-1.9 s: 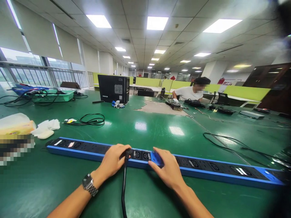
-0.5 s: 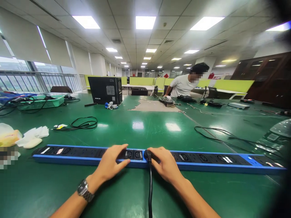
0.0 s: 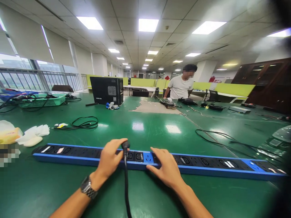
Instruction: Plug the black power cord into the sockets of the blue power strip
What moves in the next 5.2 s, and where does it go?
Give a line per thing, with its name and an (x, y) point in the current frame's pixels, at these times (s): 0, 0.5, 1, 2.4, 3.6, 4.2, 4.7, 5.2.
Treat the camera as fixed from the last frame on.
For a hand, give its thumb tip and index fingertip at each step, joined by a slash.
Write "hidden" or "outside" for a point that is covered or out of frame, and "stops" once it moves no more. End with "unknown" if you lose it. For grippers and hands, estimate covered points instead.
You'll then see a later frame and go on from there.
black power cord with plug: (126, 147) (119, 156) (150, 153) (121, 155) (152, 156) (151, 157) (117, 154) (118, 155)
left hand: (125, 150)/(128, 142) (121, 161)/(122, 147) (121, 164)/(120, 140) (118, 157)/(123, 148) (120, 164)/(119, 140) (146, 158)/(153, 151) (119, 155)/(120, 148) (117, 165)/(119, 141)
right hand: (149, 165)/(150, 149) (130, 161)/(130, 148) (147, 154)/(146, 148) (130, 163)/(131, 147) (151, 157)/(147, 150) (149, 167)/(150, 147) (147, 164)/(149, 150) (120, 157)/(117, 148)

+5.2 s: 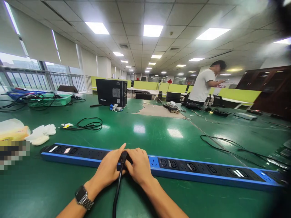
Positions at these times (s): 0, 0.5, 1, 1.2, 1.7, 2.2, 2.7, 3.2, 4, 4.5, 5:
black power cord with plug: (124, 157) (155, 160) (153, 160) (130, 154) (126, 158) (142, 152) (155, 162) (123, 156) (158, 160) (157, 163) (121, 158)
left hand: (123, 168)/(125, 144) (128, 168)/(127, 145) (148, 162)/(154, 154) (127, 157)/(132, 149) (123, 160)/(128, 151) (122, 165)/(126, 149) (146, 166)/(149, 154) (126, 156)/(128, 150) (126, 168)/(126, 143) (155, 167)/(159, 157) (125, 159)/(125, 152)
right hand: (126, 160)/(124, 151) (155, 163)/(153, 159) (158, 171)/(156, 153) (157, 170)/(156, 154) (132, 164)/(131, 149) (138, 155)/(139, 147) (153, 166)/(154, 153) (151, 170)/(156, 153) (155, 161)/(153, 154) (157, 170)/(158, 151) (152, 167)/(154, 153)

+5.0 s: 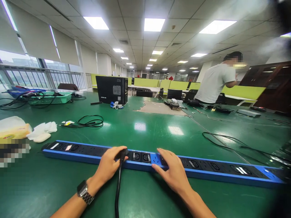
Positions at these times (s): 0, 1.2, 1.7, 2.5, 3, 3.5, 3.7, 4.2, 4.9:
black power cord with plug: (123, 154) (156, 157) (145, 149) (125, 155) (160, 156) (159, 160) (137, 145) (127, 155) (157, 157)
left hand: (127, 156)/(127, 148) (145, 164)/(147, 149) (141, 153)/(147, 145) (123, 158)/(128, 149) (127, 160)/(128, 144) (155, 162)/(163, 155) (135, 149)/(139, 141) (127, 159)/(129, 148) (132, 162)/(130, 138)
right hand: (154, 164)/(156, 150) (156, 160)/(153, 152) (157, 166)/(157, 149) (123, 161)/(123, 148) (158, 156)/(157, 153) (157, 167)/(159, 149) (155, 167)/(158, 149) (139, 161)/(139, 149) (157, 161)/(154, 153)

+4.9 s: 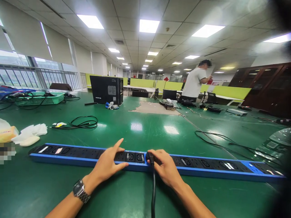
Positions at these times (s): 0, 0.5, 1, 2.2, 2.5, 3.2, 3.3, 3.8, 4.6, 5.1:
black power cord with plug: (151, 157) (146, 156) (117, 155) (150, 158) (143, 150) (124, 155) (121, 157) (120, 156) (151, 156) (152, 157)
left hand: (125, 163)/(123, 139) (142, 155)/(147, 148) (118, 156)/(120, 150) (144, 165)/(147, 151) (136, 153)/(142, 146) (119, 158)/(124, 151) (118, 159)/(123, 151) (117, 163)/(122, 147) (121, 165)/(122, 141) (147, 160)/(153, 151)
right hand: (150, 161)/(148, 154) (149, 169)/(151, 147) (148, 165)/(148, 152) (150, 162)/(147, 152) (149, 168)/(152, 146) (132, 160)/(132, 150) (125, 160)/(125, 148) (126, 159)/(124, 150) (149, 160)/(147, 155) (150, 168)/(151, 149)

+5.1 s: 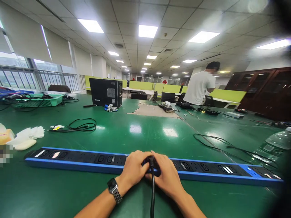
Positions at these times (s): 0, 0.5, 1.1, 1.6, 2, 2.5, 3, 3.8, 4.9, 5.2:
black power cord with plug: (151, 161) (118, 159) (147, 158) (150, 162) (132, 154) (121, 159) (142, 157) (137, 154) (152, 161) (149, 162)
left hand: (146, 163)/(153, 155) (115, 161)/(120, 154) (118, 169)/(120, 146) (139, 169)/(142, 154) (129, 157)/(135, 148) (119, 163)/(124, 154) (119, 167)/(120, 148) (135, 156)/(141, 148) (121, 170)/(122, 145) (138, 172)/(141, 154)
right hand: (149, 172)/(150, 152) (139, 169)/(142, 153) (144, 160)/(143, 153) (149, 168)/(148, 154) (148, 171)/(151, 152) (130, 170)/(131, 154) (140, 160)/(140, 152) (147, 172)/(152, 151) (150, 162)/(148, 156) (150, 167)/(146, 156)

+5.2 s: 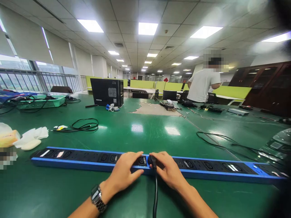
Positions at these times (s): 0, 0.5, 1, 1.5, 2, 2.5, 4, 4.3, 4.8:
black power cord with plug: (152, 160) (152, 160) (123, 148) (123, 159) (156, 158) (154, 161) (147, 160) (153, 161) (119, 158)
left hand: (141, 171)/(143, 153) (147, 164)/(152, 154) (120, 152)/(125, 143) (118, 163)/(124, 153) (122, 164)/(122, 149) (152, 169)/(157, 155) (134, 169)/(138, 153) (149, 165)/(154, 153) (117, 159)/(120, 151)
right hand: (153, 166)/(149, 154) (152, 171)/(151, 152) (153, 172)/(152, 153) (130, 166)/(129, 151) (152, 160)/(152, 152) (155, 166)/(151, 154) (151, 164)/(145, 154) (154, 166)/(148, 154) (152, 164)/(149, 155)

